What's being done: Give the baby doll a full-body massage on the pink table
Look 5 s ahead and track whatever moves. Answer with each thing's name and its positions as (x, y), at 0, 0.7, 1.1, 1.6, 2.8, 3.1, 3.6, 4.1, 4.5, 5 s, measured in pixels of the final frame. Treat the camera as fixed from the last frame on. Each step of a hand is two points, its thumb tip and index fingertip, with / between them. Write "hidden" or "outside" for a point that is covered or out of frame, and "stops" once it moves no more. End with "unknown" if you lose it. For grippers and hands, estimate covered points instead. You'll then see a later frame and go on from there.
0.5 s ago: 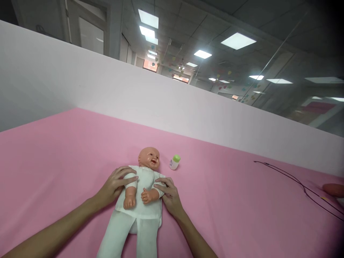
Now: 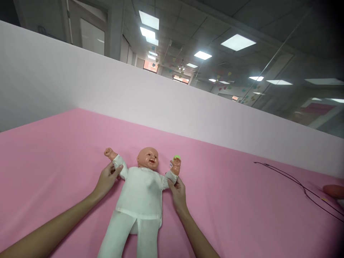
left hand: (123, 165)/(123, 168) (122, 164)/(121, 168) (125, 179)/(138, 175) (121, 164)/(121, 167) (124, 179)/(137, 174) (122, 164)/(122, 168) (124, 179)/(137, 174) (124, 166)/(124, 169) (122, 180)/(136, 173) (114, 160)/(100, 150)
right hand: (168, 179)/(167, 175) (169, 178)/(168, 174) (162, 190)/(154, 185) (168, 178)/(167, 176) (160, 189)/(156, 182) (166, 179)/(165, 177) (158, 190)/(155, 184) (163, 182)/(161, 181) (158, 191)/(155, 182) (184, 173)/(183, 169)

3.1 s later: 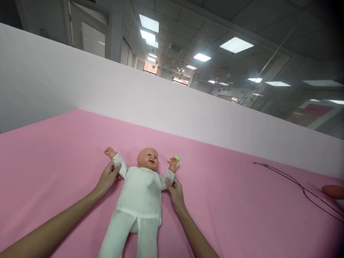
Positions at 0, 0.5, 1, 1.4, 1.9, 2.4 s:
left hand: (123, 164)/(122, 168) (125, 179)/(137, 174) (124, 165)/(124, 168) (123, 179)/(137, 173) (114, 159)/(101, 150) (108, 161)/(107, 154)
right hand: (166, 178)/(164, 177) (158, 190)/(155, 183) (162, 181)/(161, 180) (157, 190)/(155, 182) (183, 172)/(182, 168) (185, 176)/(185, 174)

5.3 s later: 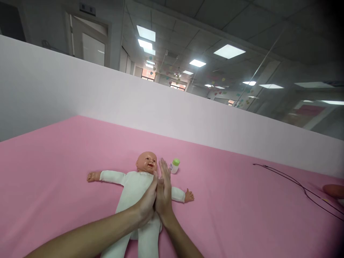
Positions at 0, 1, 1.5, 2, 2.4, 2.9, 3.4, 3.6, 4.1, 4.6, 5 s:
left hand: (157, 169)/(168, 167) (137, 184)/(139, 173) (133, 187)/(133, 174) unknown
right hand: (158, 178)/(159, 161) (153, 191)/(158, 179) (159, 195)/(161, 183) (183, 195)/(187, 198) (167, 173)/(167, 172) (167, 202)/(164, 193) (163, 175)/(162, 173) (162, 185)/(162, 180) (163, 188)/(161, 187) (162, 185)/(161, 183) (162, 184)/(162, 186)

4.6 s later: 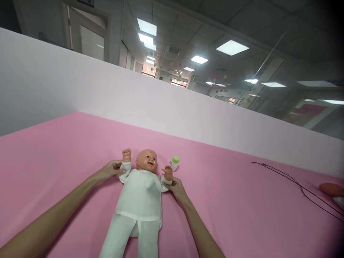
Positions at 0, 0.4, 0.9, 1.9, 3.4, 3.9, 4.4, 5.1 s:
left hand: (127, 172)/(127, 172) (128, 173)/(128, 175) (128, 172)/(127, 174) (125, 182)/(125, 183) (176, 152)/(177, 157) (170, 155)/(177, 157) unknown
right hand: (162, 182)/(161, 180) (162, 182)/(162, 183) (162, 183)/(162, 184) (161, 190)/(161, 187) (180, 162)/(178, 155) (165, 168)/(170, 156) unknown

